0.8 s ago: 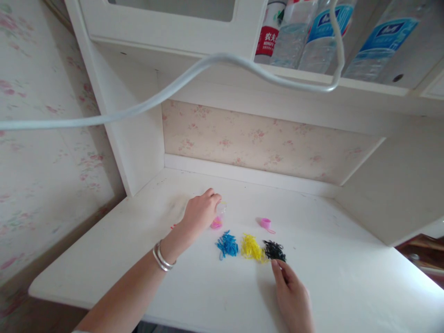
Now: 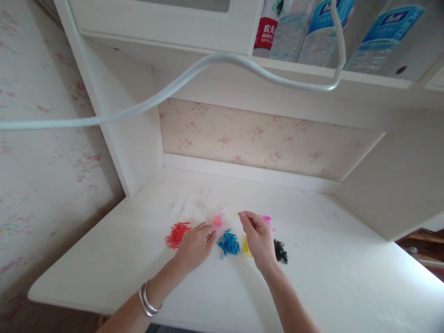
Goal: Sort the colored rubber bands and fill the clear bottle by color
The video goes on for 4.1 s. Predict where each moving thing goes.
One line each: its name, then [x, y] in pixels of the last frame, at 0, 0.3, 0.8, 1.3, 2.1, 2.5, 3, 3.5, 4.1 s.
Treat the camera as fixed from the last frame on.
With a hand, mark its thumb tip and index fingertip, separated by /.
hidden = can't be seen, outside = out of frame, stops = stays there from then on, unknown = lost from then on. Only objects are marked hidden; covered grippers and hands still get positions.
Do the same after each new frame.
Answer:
yellow rubber band: [239, 214] [223, 195] hidden hidden hidden hidden hidden hidden hidden
yellow rubber band: hidden hidden hidden hidden hidden [247, 245] [224, 205] [223, 204] hidden
yellow rubber band: hidden hidden hidden hidden hidden hidden [268, 255] [268, 253] [243, 219]
left hand: [215, 231]/[218, 235] [215, 236]/[218, 240] [216, 237]/[217, 241] [231, 249]/[232, 250] [250, 256]/[249, 260] [246, 245]/[247, 250] [221, 204]/[223, 204] [219, 201]/[222, 199] [212, 205]/[215, 203]
right hand: [242, 215]/[238, 217] [227, 194]/[223, 198] [231, 199]/[226, 201] [269, 253]/[266, 253] [272, 264]/[266, 256] [267, 262]/[263, 259] [270, 259]/[266, 258] [269, 258]/[265, 258] [246, 221]/[241, 221]

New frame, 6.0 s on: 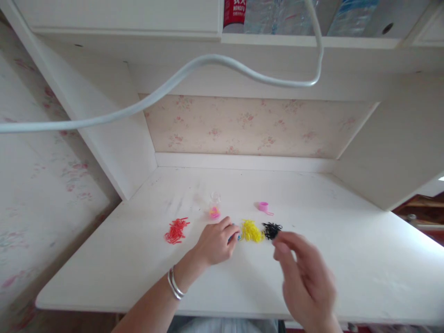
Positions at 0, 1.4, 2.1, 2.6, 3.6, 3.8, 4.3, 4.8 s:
yellow rubber band: hidden hidden [257, 236] [258, 237] [217, 192] hidden hidden hidden
left hand: [236, 235]/[240, 234] [235, 228]/[236, 231] [209, 194]/[212, 192] [210, 195]/[212, 195] [212, 215]/[215, 218] [213, 216]/[217, 218] [214, 217]/[218, 221] [218, 219]/[220, 224]
right hand: [282, 264]/[282, 247] [255, 241]/[254, 240] [255, 240]/[255, 235] [257, 239]/[255, 235] [216, 193]/[215, 191] [216, 193]/[214, 192] [218, 195]/[215, 192] [235, 199]/[232, 198]

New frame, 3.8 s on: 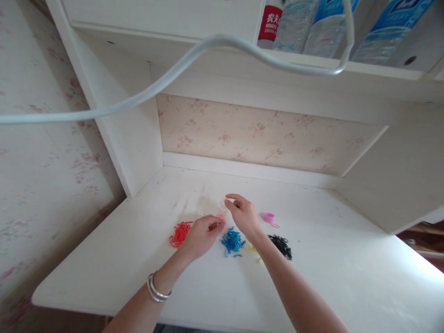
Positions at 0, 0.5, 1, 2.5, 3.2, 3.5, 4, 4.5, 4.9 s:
yellow rubber band: hidden hidden hidden [271, 250] [277, 242] [239, 209] [234, 205] hidden hidden
left hand: [223, 224]/[226, 227] [225, 225]/[227, 229] [228, 227]/[229, 232] [224, 198]/[226, 199] [225, 217]/[226, 222] [225, 225]/[228, 230] [225, 227]/[228, 230] [244, 243]/[244, 245] [254, 249]/[252, 251]
right hand: [228, 201]/[225, 199] [229, 203]/[225, 199] [248, 208]/[243, 207] [274, 256]/[267, 254] [282, 250]/[277, 244] [242, 212]/[238, 212] [237, 205]/[234, 204] [270, 258]/[265, 252] [268, 259]/[263, 252]

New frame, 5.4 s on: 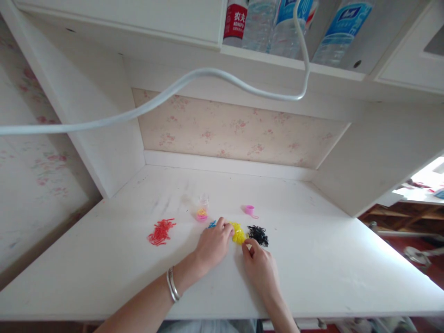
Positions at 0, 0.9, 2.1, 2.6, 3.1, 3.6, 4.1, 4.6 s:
yellow rubber band: hidden [249, 239] [257, 237] [242, 222] [202, 194] [206, 193] [203, 196] hidden
left hand: [231, 231]/[232, 232] [208, 206]/[209, 203] [200, 191]/[204, 191] [197, 205]/[201, 207] [208, 218]/[210, 227] [209, 219]/[212, 227] [209, 219]/[212, 228] [215, 225]/[216, 235]
right hand: [247, 246]/[243, 244] [251, 241]/[249, 242] [261, 239]/[258, 240] [244, 223]/[242, 224] [206, 191]/[205, 196] [211, 190]/[209, 196] [207, 192]/[205, 197] [243, 218]/[241, 220]

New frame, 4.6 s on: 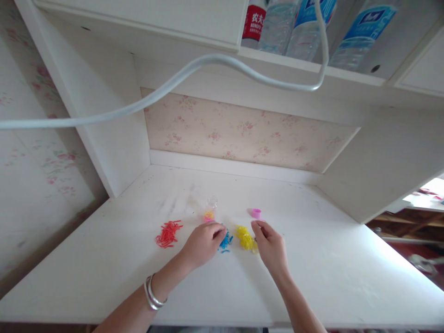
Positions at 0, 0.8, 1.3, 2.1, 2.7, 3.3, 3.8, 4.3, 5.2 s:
yellow rubber band: hidden hidden hidden [248, 233] [218, 203] [212, 200] hidden hidden hidden
yellow rubber band: hidden hidden hidden hidden hidden [259, 249] [264, 244] [230, 202] [214, 198]
left hand: [225, 230]/[226, 240] [244, 250]/[245, 251] [239, 252]/[244, 249] [248, 236]/[245, 238] [218, 198]/[219, 203] [210, 194]/[211, 197] [221, 221]/[223, 224] [241, 252]/[242, 250] [236, 239]/[236, 241]
right hand: [253, 223]/[250, 224] [262, 256]/[255, 256] [263, 257]/[257, 256] [261, 256]/[256, 255] [262, 258]/[256, 254] [262, 257]/[257, 255] [265, 248]/[263, 248] [232, 202]/[231, 204] [218, 196]/[216, 196]

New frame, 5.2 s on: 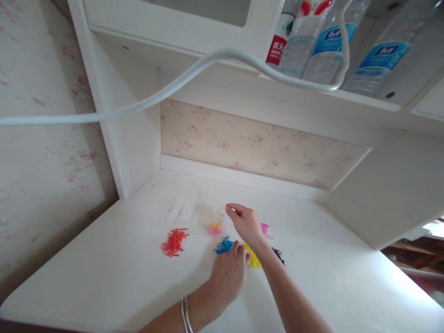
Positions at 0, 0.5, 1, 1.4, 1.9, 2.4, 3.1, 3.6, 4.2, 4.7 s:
yellow rubber band: hidden [249, 247] [236, 218] [225, 203] [223, 205] hidden hidden hidden hidden hidden
left hand: [245, 253]/[245, 256] [246, 247]/[248, 251] [236, 219]/[237, 224] [223, 199]/[223, 200] [223, 201]/[223, 204] [252, 266]/[250, 266] [248, 254]/[247, 259] [245, 235]/[249, 237] [221, 209]/[222, 202] [221, 211]/[225, 202]
right hand: [229, 206]/[226, 206] [260, 266]/[256, 263] [261, 267]/[254, 266] [262, 268]/[256, 267] [262, 269]/[256, 268] [265, 267]/[259, 265] [268, 266]/[261, 265] [265, 269]/[258, 269] stops

